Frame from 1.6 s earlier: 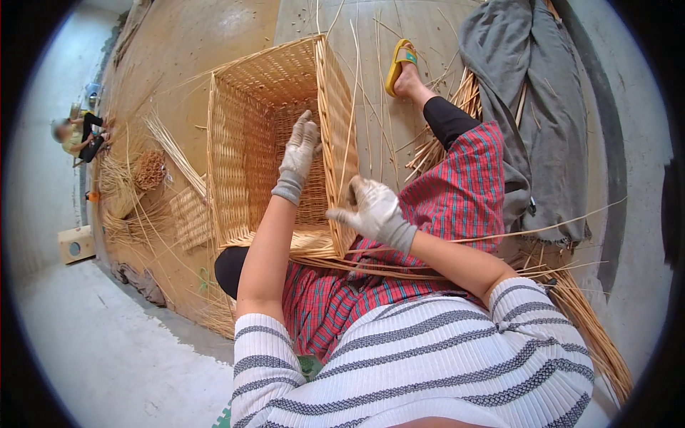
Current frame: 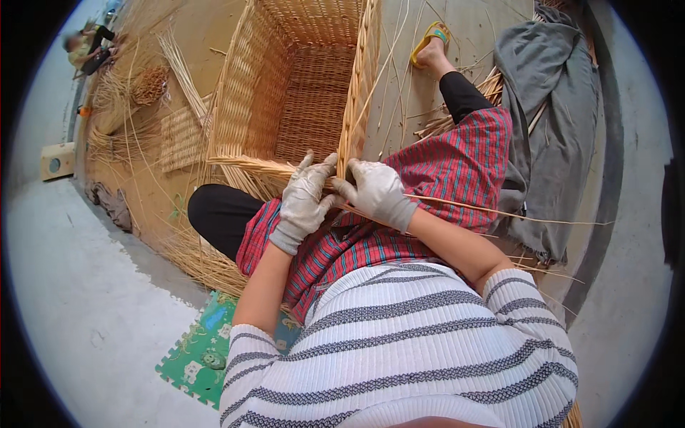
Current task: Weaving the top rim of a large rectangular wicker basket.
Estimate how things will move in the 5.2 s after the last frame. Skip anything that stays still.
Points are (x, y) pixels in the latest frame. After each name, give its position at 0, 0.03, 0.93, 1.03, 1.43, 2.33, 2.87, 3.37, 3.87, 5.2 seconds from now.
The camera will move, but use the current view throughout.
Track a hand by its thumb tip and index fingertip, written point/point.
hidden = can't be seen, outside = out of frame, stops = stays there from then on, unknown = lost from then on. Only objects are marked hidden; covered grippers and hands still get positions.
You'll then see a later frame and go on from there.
large rectangular wicker basket: (300, 91) (300, 90) (298, 83) (299, 82) (302, 85) (297, 86) (299, 82) (308, 80) stops
small bunch of wicker strands: (401, 80) (401, 80) (401, 80) (401, 80) (401, 80) (401, 80) (406, 57) (452, 24) (421, 114) (116, 81)
left hand: (339, 195)/(335, 155) (337, 195)/(335, 156) (336, 192)/(333, 142) (335, 193)/(332, 141) (326, 196)/(329, 145) (335, 213)/(328, 167) (340, 211)/(333, 167) (340, 199)/(341, 153) (387, 149)/(394, 132) (160, 76)/(177, 70)
right hand: (338, 183)/(355, 176) (337, 183)/(355, 176) (337, 181)/(355, 176) (354, 177)/(363, 172) (506, 101)/(501, 103) (383, 107)/(410, 102) (394, 114)/(398, 116) (427, 63)/(430, 63) (376, 184)/(373, 172) (528, 175)/(532, 178)

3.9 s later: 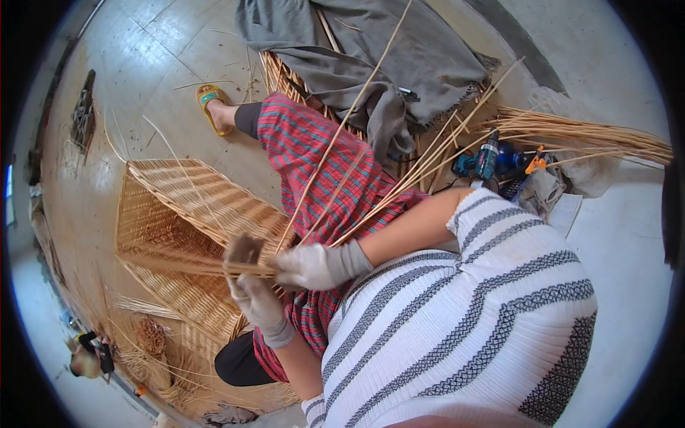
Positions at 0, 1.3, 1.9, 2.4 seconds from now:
small bunch of wicker strands: (203, 264) (134, 391) (203, 422) outside
red-handled pruning shears: hidden (397, 90) (281, 163) (333, 259)
left hand: (242, 273)/(239, 245) (144, 359)/(144, 347) (219, 377)/(216, 352) (330, 401)/(330, 394)
right hand: (277, 280)/(271, 272) (387, 65)/(393, 61) (294, 142)/(278, 133) (357, 268)/(341, 251)

